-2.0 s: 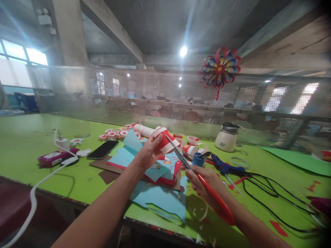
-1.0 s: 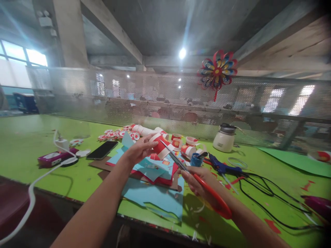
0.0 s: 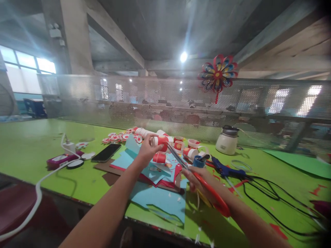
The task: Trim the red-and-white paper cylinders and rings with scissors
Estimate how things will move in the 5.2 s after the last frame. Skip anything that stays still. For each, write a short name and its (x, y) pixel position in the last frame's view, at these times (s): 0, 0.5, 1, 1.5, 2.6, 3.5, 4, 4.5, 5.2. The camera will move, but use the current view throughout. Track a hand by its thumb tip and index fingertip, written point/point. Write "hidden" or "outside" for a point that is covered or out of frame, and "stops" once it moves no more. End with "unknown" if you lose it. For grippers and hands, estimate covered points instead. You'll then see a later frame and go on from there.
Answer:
red-and-white paper cup with base: (160, 143) (164, 144) (166, 145) (167, 146) (169, 145) stops
left hand: (163, 146)/(158, 137) (169, 148)/(163, 135) (170, 152)/(166, 141) (171, 152)/(166, 141) (169, 151)/(167, 139) (167, 148)/(167, 140) (168, 150)/(167, 140) (168, 151)/(167, 141) (168, 148)/(168, 140)
right hand: (182, 170)/(186, 182) (186, 174)/(189, 163) (199, 170)/(190, 158) (199, 171)/(190, 160) (194, 172)/(187, 170) (194, 172)/(186, 171) (192, 173)/(186, 172) (188, 173)/(185, 173) (186, 173)/(185, 176)

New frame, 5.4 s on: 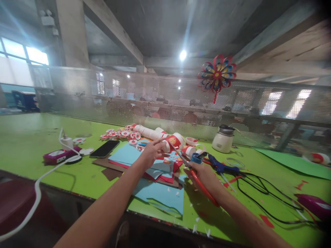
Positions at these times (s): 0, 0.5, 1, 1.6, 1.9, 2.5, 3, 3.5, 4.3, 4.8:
left hand: (167, 143)/(168, 139) (169, 145)/(167, 143) (168, 145)/(168, 142) (168, 145)/(168, 139) (167, 144)/(167, 142) (168, 144)/(169, 141) (168, 144)/(168, 140) (169, 145)/(168, 139) (170, 146)/(168, 139) (166, 146)/(166, 146)

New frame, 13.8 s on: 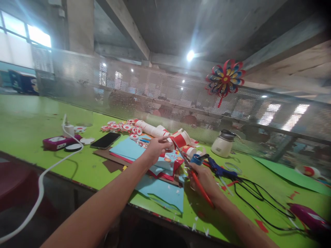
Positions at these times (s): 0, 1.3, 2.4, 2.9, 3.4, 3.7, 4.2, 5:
red-and-white paper cup with base: (177, 141) (174, 139) (176, 145) (162, 143) (169, 142) (170, 142) (166, 142) (171, 144)
left hand: (174, 144)/(172, 138) (173, 144)/(170, 136) (178, 150)/(174, 142) (163, 138)/(163, 139) (169, 141)/(170, 138) (172, 144)/(170, 135) (173, 146)/(167, 137) (174, 146)/(175, 137)
right hand: (192, 175)/(187, 175) (191, 174)/(185, 172) (192, 174)/(187, 174) (192, 165)/(191, 164) (189, 165)/(189, 162) (189, 165)/(189, 162) (191, 166)/(189, 162) (191, 167)/(187, 159)

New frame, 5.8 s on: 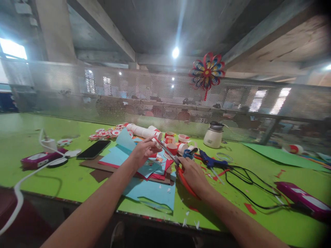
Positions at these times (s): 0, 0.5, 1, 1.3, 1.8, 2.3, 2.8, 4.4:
left hand: (158, 144)/(159, 139) (159, 143)/(161, 139) (159, 143)/(160, 139) (158, 143)/(158, 136) (157, 141)/(159, 138) (156, 139)/(156, 132) (157, 141)/(157, 136) (154, 138)/(156, 137)

